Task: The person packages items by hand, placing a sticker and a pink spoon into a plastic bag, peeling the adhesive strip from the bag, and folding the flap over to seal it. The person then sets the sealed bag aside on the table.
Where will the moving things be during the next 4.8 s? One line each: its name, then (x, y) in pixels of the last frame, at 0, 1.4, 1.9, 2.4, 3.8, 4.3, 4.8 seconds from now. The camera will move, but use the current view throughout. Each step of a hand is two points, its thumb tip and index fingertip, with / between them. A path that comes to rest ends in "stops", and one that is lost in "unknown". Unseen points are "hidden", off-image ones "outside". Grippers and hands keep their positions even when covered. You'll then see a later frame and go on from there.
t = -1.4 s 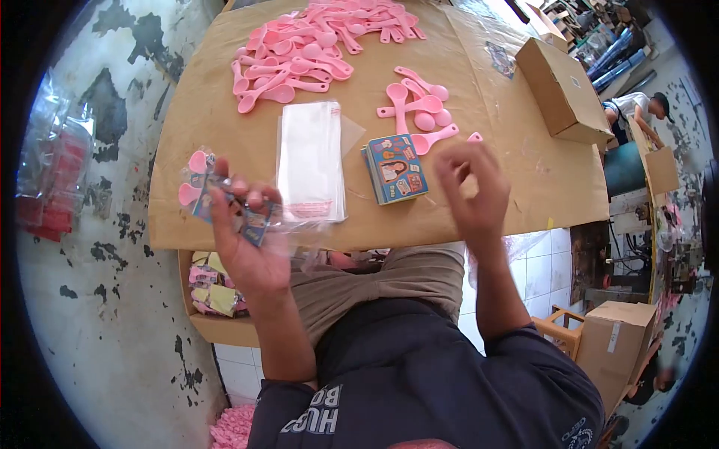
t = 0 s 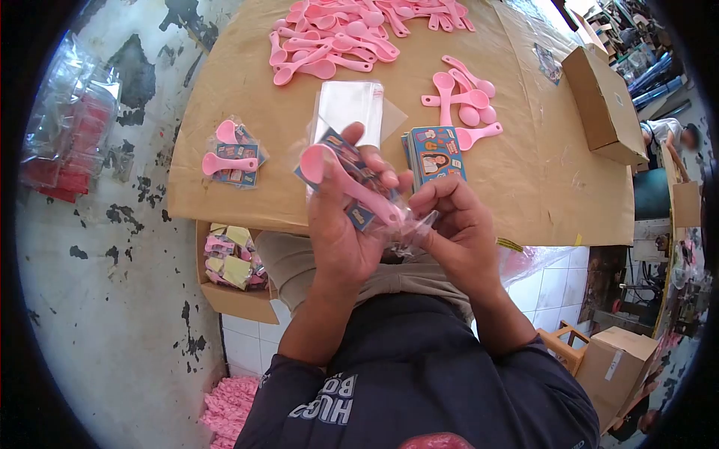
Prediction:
clear bag with blue sticker inside: (348, 183) (405, 222) (405, 234) (410, 220) (408, 215) (405, 230) (280, 164)
pink plastic spoon: (351, 184) (407, 195) (410, 212) (420, 220) (403, 190) (400, 197) (285, 162)
left hand: (315, 161)/(355, 125) (411, 197)/(409, 155) (410, 212)/(394, 158) (420, 218)/(414, 164) (376, 184)/(383, 168) (388, 207)/(379, 189) (273, 181)/(266, 155)
right hand: (409, 227)/(415, 193) (415, 217)/(431, 154) (434, 176)/(437, 149) (438, 170)/(442, 154) (438, 178)/(430, 167) (423, 209)/(422, 196) (417, 200)/(425, 185)

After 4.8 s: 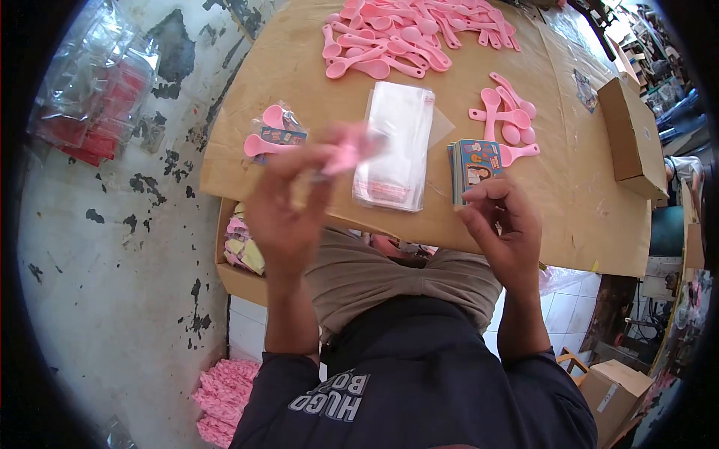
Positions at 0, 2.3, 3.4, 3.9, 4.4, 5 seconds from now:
clear bag with blue sticker inside: (343, 155) (306, 106) stops
pink plastic spoon: (346, 154) (303, 101) stops
blue illustrated sticker card: (480, 168) (480, 170) (516, 161) (463, 187) (439, 190) (430, 179)
clear plastic bag: hidden hidden (337, 141) (352, 135) (378, 131) (430, 165)
left hand: (333, 170)/(331, 144) outside (337, 131)/(335, 136) (358, 143)/(358, 128) (409, 149)/(407, 133) (435, 173)/(429, 153)
right hand: (462, 208)/(472, 195) (496, 178)/(510, 183) (521, 172)/(521, 180) (489, 203)/(488, 195) (469, 203)/(468, 194) (467, 201)/(472, 194)

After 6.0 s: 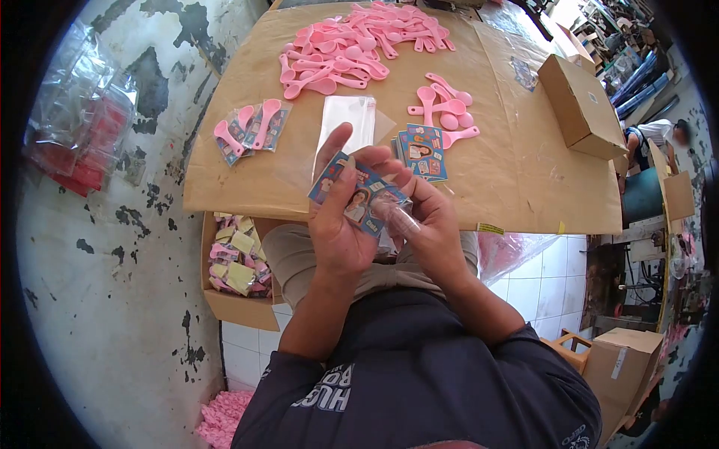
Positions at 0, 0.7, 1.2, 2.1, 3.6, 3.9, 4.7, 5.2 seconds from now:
blue illustrated sticker card: (356, 195) (358, 174) (363, 168) (398, 115) (246, 168) (240, 172) (282, 154) (310, 159)
clear plastic bag: (354, 193) (363, 178) (368, 173) (411, 125) (260, 177) (252, 180) (294, 163) (324, 168)
left hand: (342, 169)/(342, 123) (359, 151)/(370, 121) (363, 144)/(381, 124) (389, 90)/(401, 79) (237, 151)/(255, 129) (233, 157)/(252, 137) (268, 137)/(285, 120) (297, 136)/(311, 116)
right hand: (377, 204)/(392, 205) (381, 191)/(407, 175) (388, 192)/(415, 157) (446, 152)/(464, 130) (472, 139)/(472, 126) (473, 139)/(473, 128) (475, 139)/(474, 127) (480, 142)/(482, 135)

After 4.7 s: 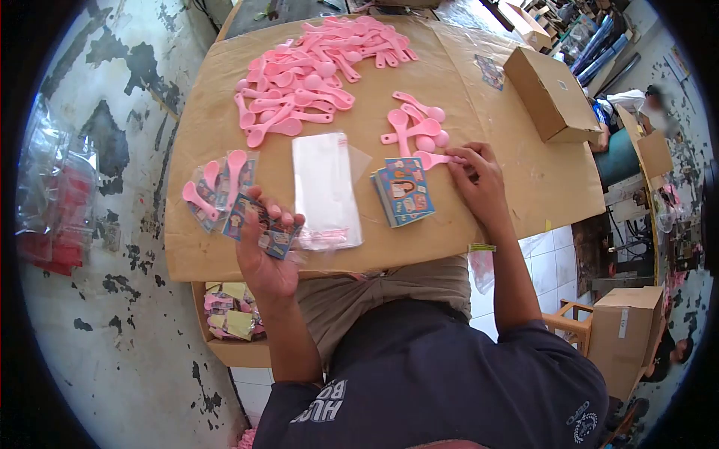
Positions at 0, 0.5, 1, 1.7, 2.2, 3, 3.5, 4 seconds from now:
blue illustrated sticker card: (263, 226) (296, 232) (279, 237) (267, 209) (314, 214) (316, 219) (347, 226) (363, 237)
clear plastic bag: (277, 232) (312, 238) (292, 241) (283, 211) (336, 225) (326, 227) (361, 248) (361, 224)
pink plastic spoon: (436, 159) (437, 158) (437, 155) (376, 225) (339, 223) (307, 208) (337, 213) (363, 206)
left hand: (245, 212)/(256, 185) (277, 214)/(285, 183) (259, 223)/(265, 195) (232, 200)/(239, 166) (283, 199)/(306, 165) (301, 197)/(315, 170) (325, 198)/(360, 173) (360, 214)/(359, 184)
right hand: (456, 161)/(453, 148) (461, 163)/(462, 155) (456, 164)/(457, 157) (404, 233)/(397, 220) (376, 233)/(375, 209) (368, 254)/(365, 236) (376, 235)/(350, 233) (373, 230)/(375, 161)

